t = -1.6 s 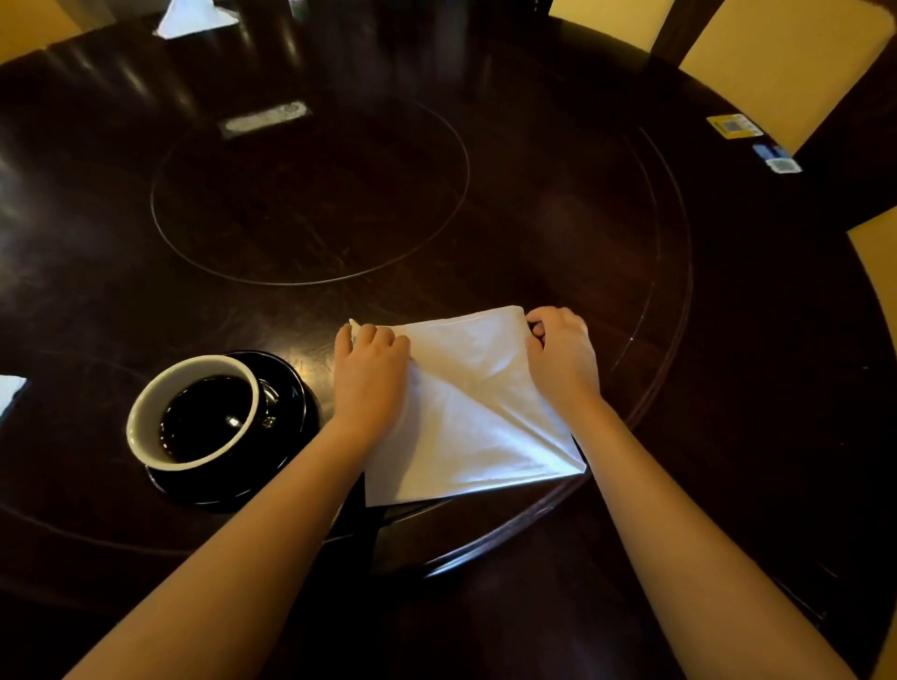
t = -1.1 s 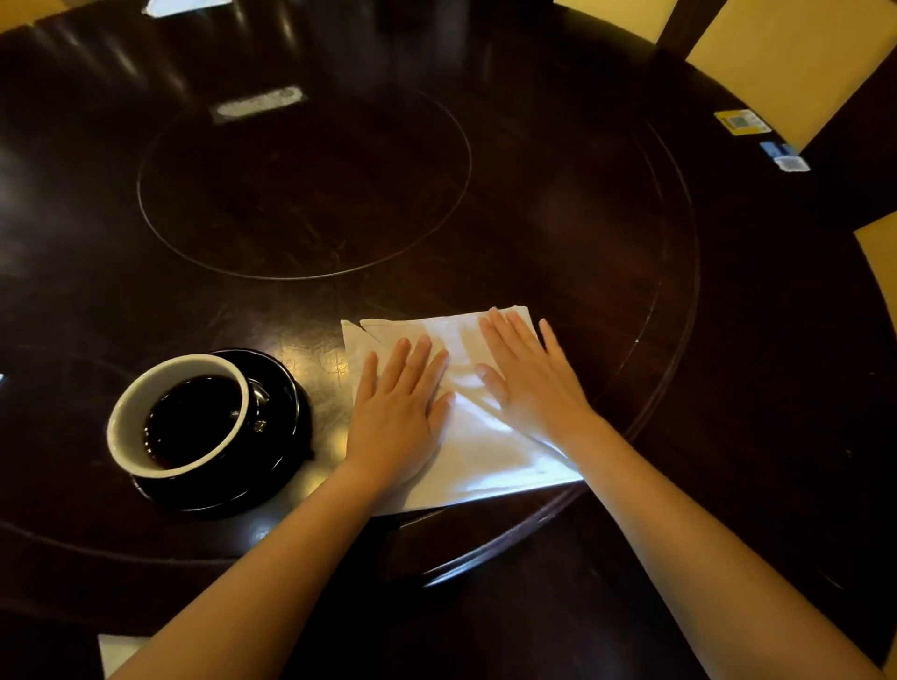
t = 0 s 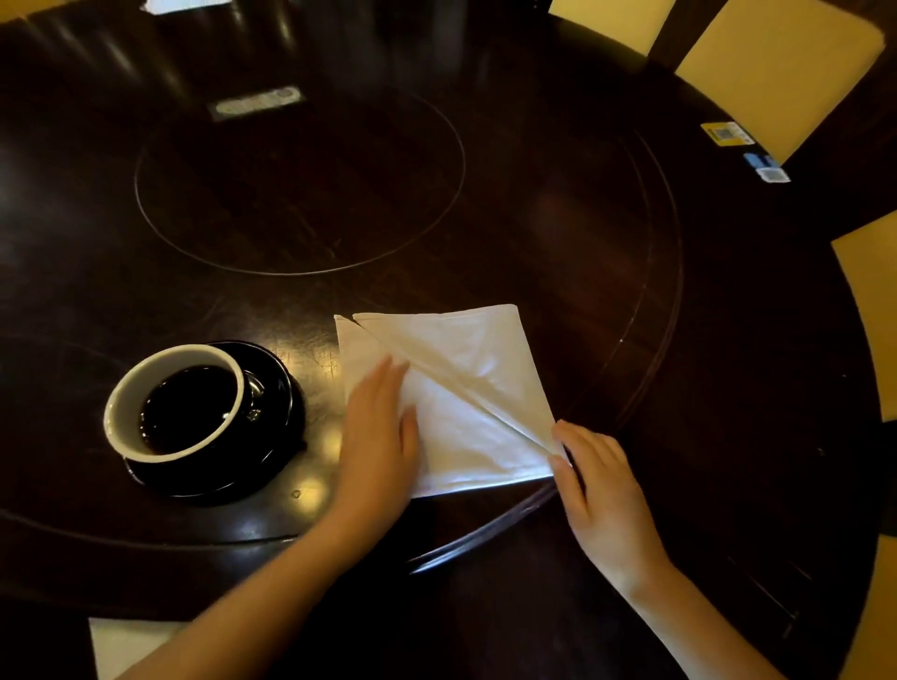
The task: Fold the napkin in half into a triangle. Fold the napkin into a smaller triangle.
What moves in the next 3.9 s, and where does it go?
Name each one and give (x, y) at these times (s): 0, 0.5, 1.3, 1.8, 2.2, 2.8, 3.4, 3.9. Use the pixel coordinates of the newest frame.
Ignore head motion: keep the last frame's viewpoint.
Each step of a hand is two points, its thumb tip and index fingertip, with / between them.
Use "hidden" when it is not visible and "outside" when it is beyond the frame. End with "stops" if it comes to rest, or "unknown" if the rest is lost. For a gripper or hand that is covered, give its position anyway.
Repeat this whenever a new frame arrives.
white cloth napkin: (448, 398) (454, 433) (463, 452) (479, 454) (511, 448) (508, 456) (467, 427) (460, 427)
left hand: (409, 411)/(407, 370) (392, 491)/(396, 491) (353, 448)/(348, 445) (354, 438)/(349, 403) (374, 412)/(374, 348) (350, 368)/(363, 377) (350, 389)/(327, 343) (426, 517)/(419, 471)
right hand: (551, 450)/(547, 423) (535, 530)/(531, 518) (567, 433)/(582, 418) (602, 411)/(600, 393) (660, 434)/(646, 395) (657, 408)/(631, 396) (558, 407)/(584, 368) (474, 479)/(469, 478)

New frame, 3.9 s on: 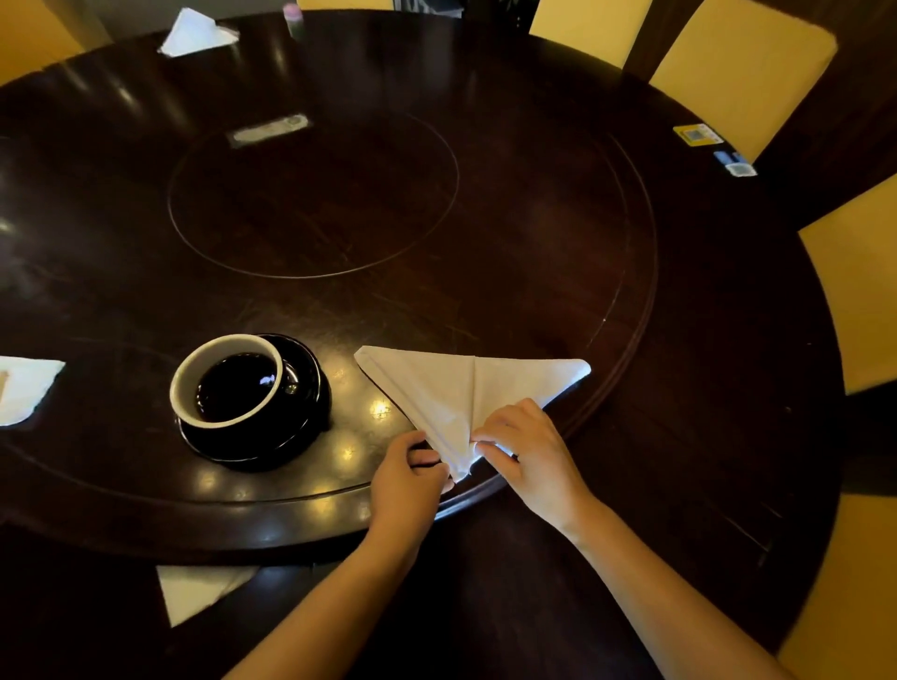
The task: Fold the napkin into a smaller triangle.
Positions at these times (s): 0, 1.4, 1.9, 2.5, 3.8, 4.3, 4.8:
white cloth napkin: (465, 395) (472, 398) (467, 397) (489, 406) (492, 440) (489, 437) (490, 445)
left hand: (440, 472)/(432, 436) (472, 466)/(475, 417) (471, 485)/(483, 452) (459, 461)/(464, 456) (429, 466)/(430, 467) (430, 464)/(429, 464) (429, 467)/(428, 454)
right hand: (479, 437)/(475, 438) (537, 436)/(523, 424) (521, 416)/(509, 373) (556, 429)/(567, 433) (496, 335)/(507, 335) (491, 329)/(503, 326) (498, 342)/(495, 345)

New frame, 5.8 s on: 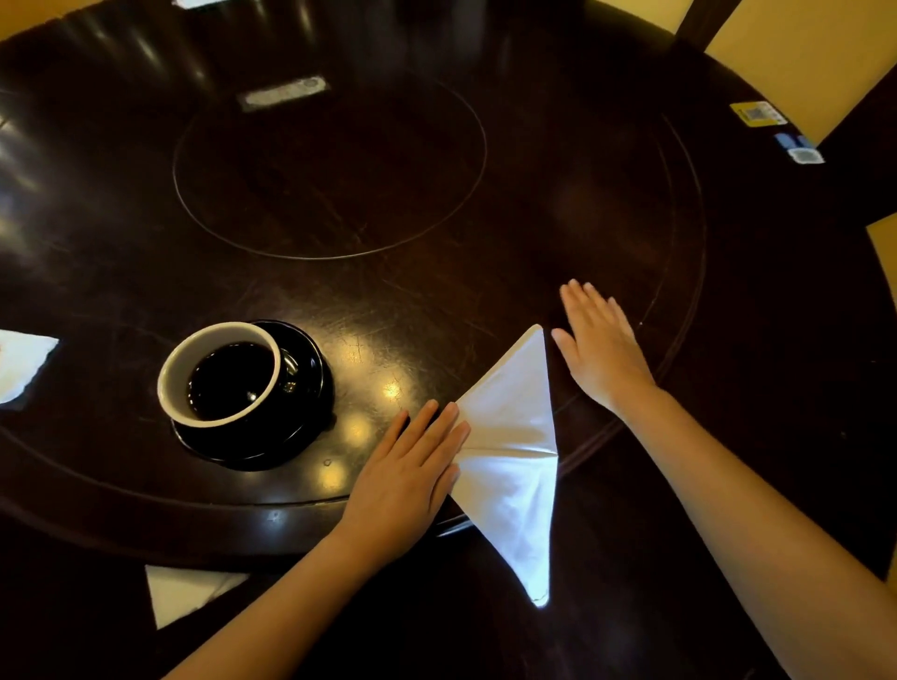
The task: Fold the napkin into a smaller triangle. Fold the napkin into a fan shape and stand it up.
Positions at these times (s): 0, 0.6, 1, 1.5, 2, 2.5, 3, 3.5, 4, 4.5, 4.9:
white cloth napkin: (510, 457) (511, 453) (524, 459) (482, 426) (467, 449) (444, 439) (455, 443) (455, 452) (463, 457) (474, 485) (452, 476)
left hand: (456, 462)/(459, 425) (473, 444)/(470, 406) (508, 454)/(520, 399) (458, 403)/(477, 398) (419, 451)/(399, 416) (387, 455)/(386, 427) (389, 482)/(386, 470) (366, 478)/(361, 485) (434, 465)/(405, 386) (446, 492)/(448, 478) (436, 471)/(438, 472)
right hand: (555, 326)/(566, 289) (531, 464)/(551, 462) (516, 421)/(524, 414) (522, 414)/(529, 423) (501, 391)/(484, 377) (445, 325)/(423, 368) (471, 379)/(459, 386) (528, 489)/(542, 492) (525, 510)/(530, 496) (469, 504)/(437, 422) (490, 458)/(495, 468)

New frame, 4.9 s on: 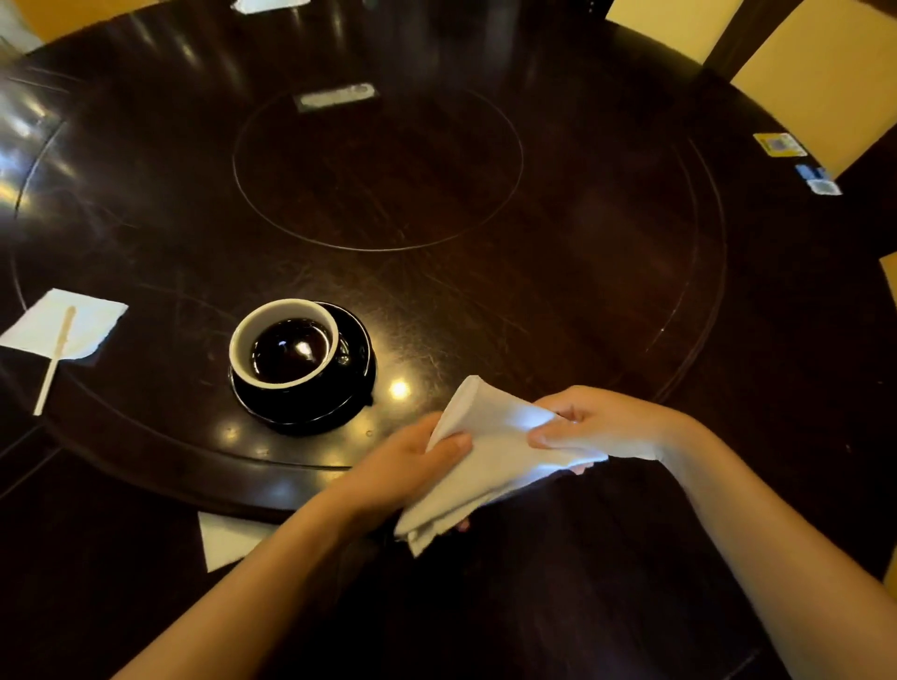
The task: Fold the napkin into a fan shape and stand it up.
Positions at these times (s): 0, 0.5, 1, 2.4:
white cloth napkin: (491, 449) (444, 379) (436, 364) (440, 366)
left hand: (480, 440)/(479, 444) (421, 441)/(417, 429) (424, 429)/(418, 412) (437, 445)/(429, 437)
right hand: (526, 435)/(527, 447) (458, 330)/(439, 333) (445, 317)/(433, 303) (389, 294)/(399, 302)

